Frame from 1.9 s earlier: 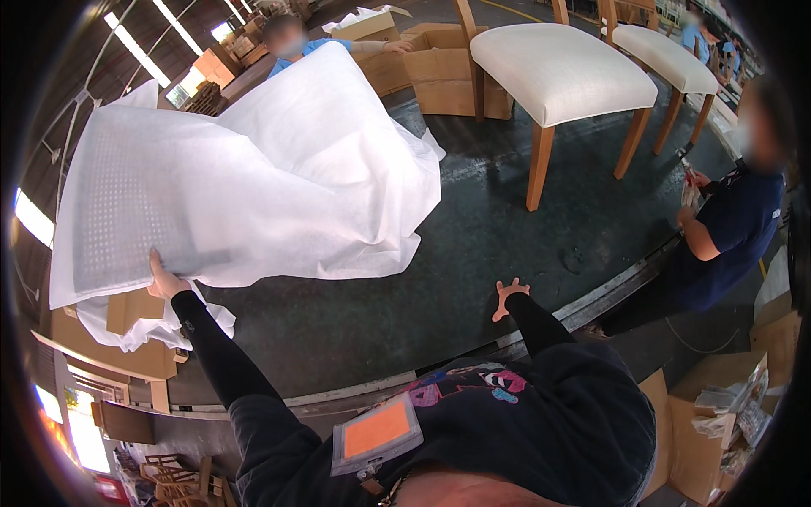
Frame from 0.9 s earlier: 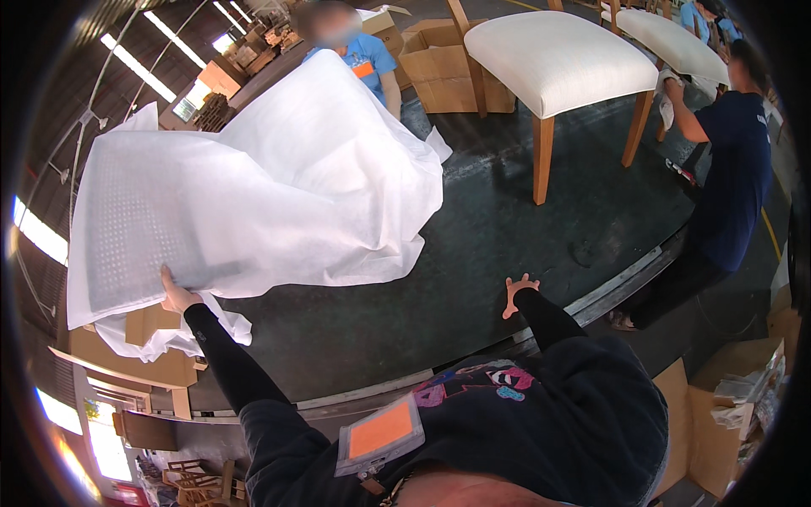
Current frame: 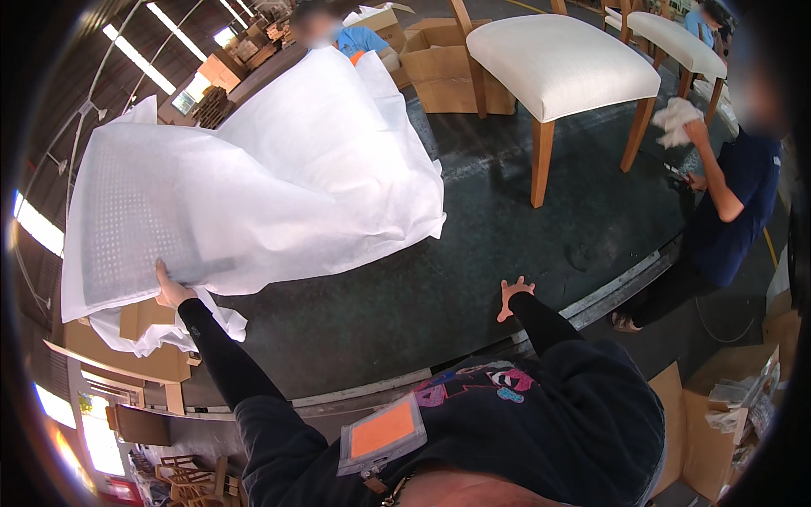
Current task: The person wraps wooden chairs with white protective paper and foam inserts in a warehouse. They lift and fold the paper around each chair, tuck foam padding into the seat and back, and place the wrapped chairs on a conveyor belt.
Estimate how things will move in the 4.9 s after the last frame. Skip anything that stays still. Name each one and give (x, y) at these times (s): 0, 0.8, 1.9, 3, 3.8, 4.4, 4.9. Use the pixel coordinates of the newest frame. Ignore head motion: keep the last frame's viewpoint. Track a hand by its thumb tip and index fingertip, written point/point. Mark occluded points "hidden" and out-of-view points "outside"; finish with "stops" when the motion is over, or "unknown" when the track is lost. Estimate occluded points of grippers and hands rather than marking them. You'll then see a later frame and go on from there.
wooden chair covered in white wrap: (279, 188) (270, 193) (252, 209) (255, 205) (249, 210) (235, 201) (246, 224)
left hand: (157, 257)/(160, 262) (158, 264)/(161, 271) (158, 270)/(160, 269) (160, 270)/(158, 271) (157, 257)/(153, 264) (159, 248)/(156, 253) (155, 219)/(148, 223)
right hand: (498, 323)/(506, 279) (497, 321)/(503, 277) (499, 321)/(504, 276) (498, 319)/(502, 277) (488, 289)/(500, 264) (338, 146)/(351, 107) (314, 184)/(316, 168)

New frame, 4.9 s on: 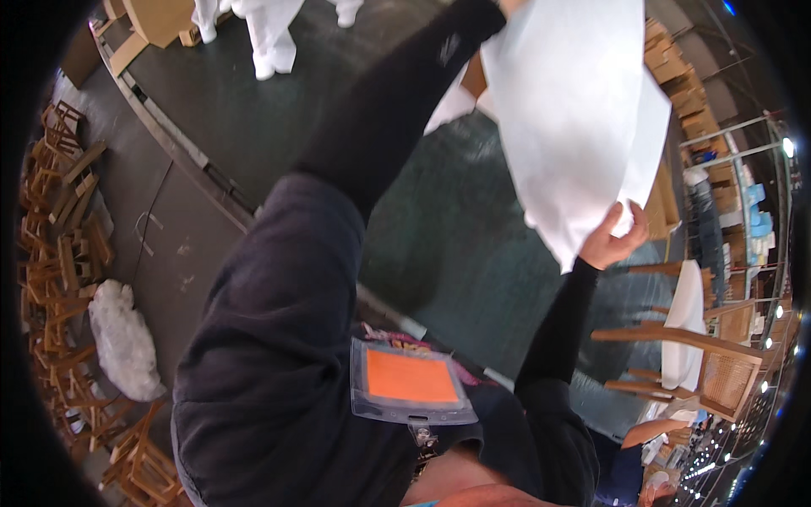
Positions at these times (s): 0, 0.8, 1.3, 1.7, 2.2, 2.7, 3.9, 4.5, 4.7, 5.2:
wooden chair covered in white wrap: (570, 133) (546, 91) (538, 51) (523, 29) outside outside outside outside stops
right hand: (609, 204)/(625, 205) (586, 199)/(582, 178) (588, 195)/(583, 179) (653, 123)/(644, 131) unknown

